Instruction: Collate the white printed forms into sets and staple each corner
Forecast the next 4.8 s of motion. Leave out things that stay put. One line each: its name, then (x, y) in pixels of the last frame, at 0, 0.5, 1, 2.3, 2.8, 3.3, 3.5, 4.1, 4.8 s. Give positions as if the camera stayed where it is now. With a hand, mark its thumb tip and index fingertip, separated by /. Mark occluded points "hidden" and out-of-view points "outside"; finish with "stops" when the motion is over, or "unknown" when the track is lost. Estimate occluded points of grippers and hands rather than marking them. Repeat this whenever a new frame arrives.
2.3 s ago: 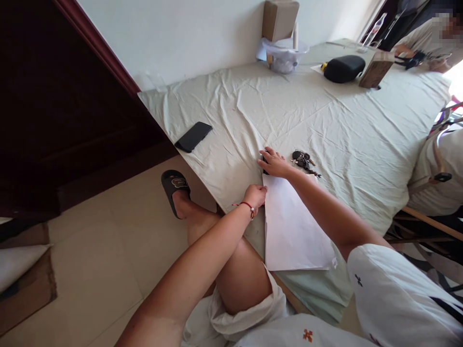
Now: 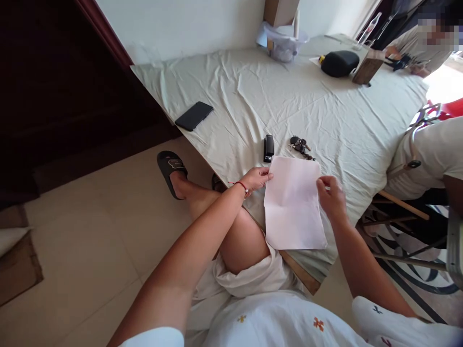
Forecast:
stack of white printed forms: (293, 203) (278, 176) (283, 168) (288, 167) (287, 170) (286, 170) (285, 171) (282, 172) (279, 174)
left hand: (277, 178)/(274, 179) (255, 155)/(252, 157) (269, 168)/(263, 163) (266, 156)/(262, 155) (262, 162)/(249, 143) (264, 156)/(260, 160) (266, 160)/(260, 162) (259, 170)/(254, 157) (261, 165)/(252, 157)
right hand: (316, 178)/(317, 180) (302, 174)/(302, 173) (302, 174)/(304, 170) (306, 174)/(310, 168) (309, 172)/(310, 170) (309, 172)/(310, 170) (308, 172)/(310, 170) (323, 170)/(325, 167) (336, 176)/(334, 173)

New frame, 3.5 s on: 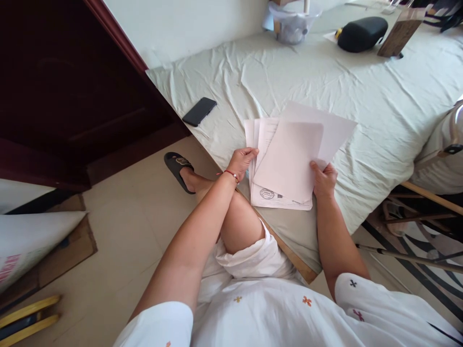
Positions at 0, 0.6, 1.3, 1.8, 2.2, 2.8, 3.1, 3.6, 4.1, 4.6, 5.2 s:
stack of white printed forms: (285, 162) (283, 163) (279, 165) (280, 167) (285, 165) (287, 163) (288, 164) (279, 164) (276, 163) (288, 166) (287, 167)
left hand: (263, 150)/(259, 154) (259, 162)/(254, 149) (261, 157)/(252, 148) (266, 158)/(259, 159) (264, 156)/(257, 152) (267, 158)/(263, 147) (266, 156)/(263, 147) (260, 149)/(251, 152) (262, 149)/(254, 149) (267, 154)/(260, 154) (259, 149)/(261, 152)
right hand: (311, 162)/(314, 160) (328, 159)/(332, 157) (342, 166)/(341, 163) (330, 160)/(331, 159) (316, 164)/(320, 157) (312, 163)/(317, 157) (312, 163)/(315, 161) (332, 161)/(337, 157) (328, 160)/(327, 159) (313, 163)/(316, 160) (310, 163)/(312, 160)

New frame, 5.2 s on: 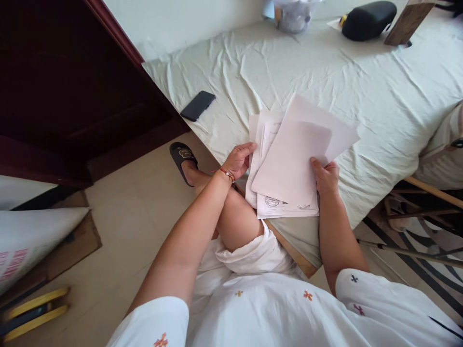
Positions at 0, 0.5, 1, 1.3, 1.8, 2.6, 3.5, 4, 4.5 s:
left hand: (259, 144)/(261, 147) (250, 159)/(242, 136) (257, 156)/(259, 155) (259, 156)/(262, 157) (262, 153)/(264, 153) (264, 150)/(265, 152) (264, 150)/(266, 149) (261, 152)/(265, 148) (258, 152)/(266, 146)
right hand: (312, 158)/(313, 155) (319, 158)/(323, 154) (310, 160)/(315, 157) (313, 158)/(317, 156) (313, 158)/(317, 156) (314, 158)/(317, 156) (314, 157)/(318, 155) (313, 159)/(315, 161) (312, 159)/(314, 159)

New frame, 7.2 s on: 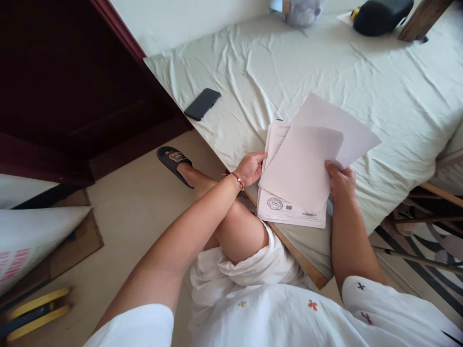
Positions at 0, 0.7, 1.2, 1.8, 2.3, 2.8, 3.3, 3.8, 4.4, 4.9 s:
right hand: (324, 161)/(327, 161) (325, 162)/(327, 160) (326, 161)/(329, 164) (327, 161)/(328, 168) (329, 161)/(333, 170) (326, 161)/(328, 168) (327, 161)/(329, 161) (326, 161)/(329, 162) (330, 160)/(331, 162) (328, 162)/(327, 163)

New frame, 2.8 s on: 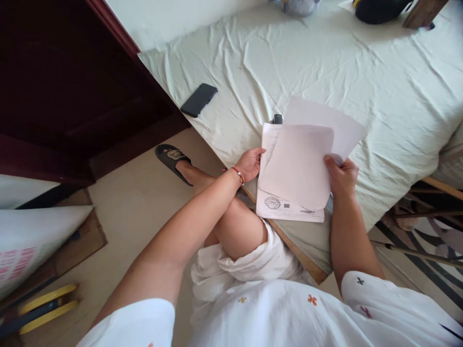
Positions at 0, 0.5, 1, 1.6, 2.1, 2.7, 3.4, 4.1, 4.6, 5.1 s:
left hand: (267, 151)/(277, 145) (268, 151)/(276, 145) (270, 155)/(276, 147) (269, 152)/(275, 147) (267, 153)/(275, 146) (267, 146)/(277, 145) (271, 150)/(274, 147) (269, 153)/(273, 150) (270, 151)/(277, 147) (281, 155)/(281, 155)
right hand: (325, 156)/(328, 164) (326, 156)/(328, 156) (326, 156)/(328, 158) (329, 155)/(330, 157) (328, 157)/(326, 159) (318, 160)/(316, 162) (319, 163)/(329, 149) (275, 127)/(269, 127) (272, 129)/(266, 130) (275, 113)/(270, 116)

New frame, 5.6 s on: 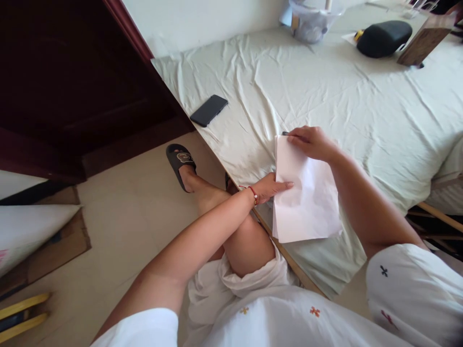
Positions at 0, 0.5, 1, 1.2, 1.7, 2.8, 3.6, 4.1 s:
stack of white printed forms: (305, 189) (314, 205) (310, 208) (309, 206) (310, 205) (309, 205) (303, 190) (291, 176)
left hand: (299, 185)/(297, 180) (286, 167)/(285, 175) (282, 168)/(280, 166) (282, 167)/(278, 164) (282, 164)/(282, 166) (280, 165)/(282, 167) (281, 149)/(276, 151) (275, 153)/(270, 153)
right hand: (290, 138)/(287, 141) (294, 158)/(293, 163) (292, 160)/(289, 164) (293, 158)/(291, 163) (293, 156)/(293, 161) (294, 158)/(282, 150) (333, 183)/(333, 178) (316, 169)/(316, 170)

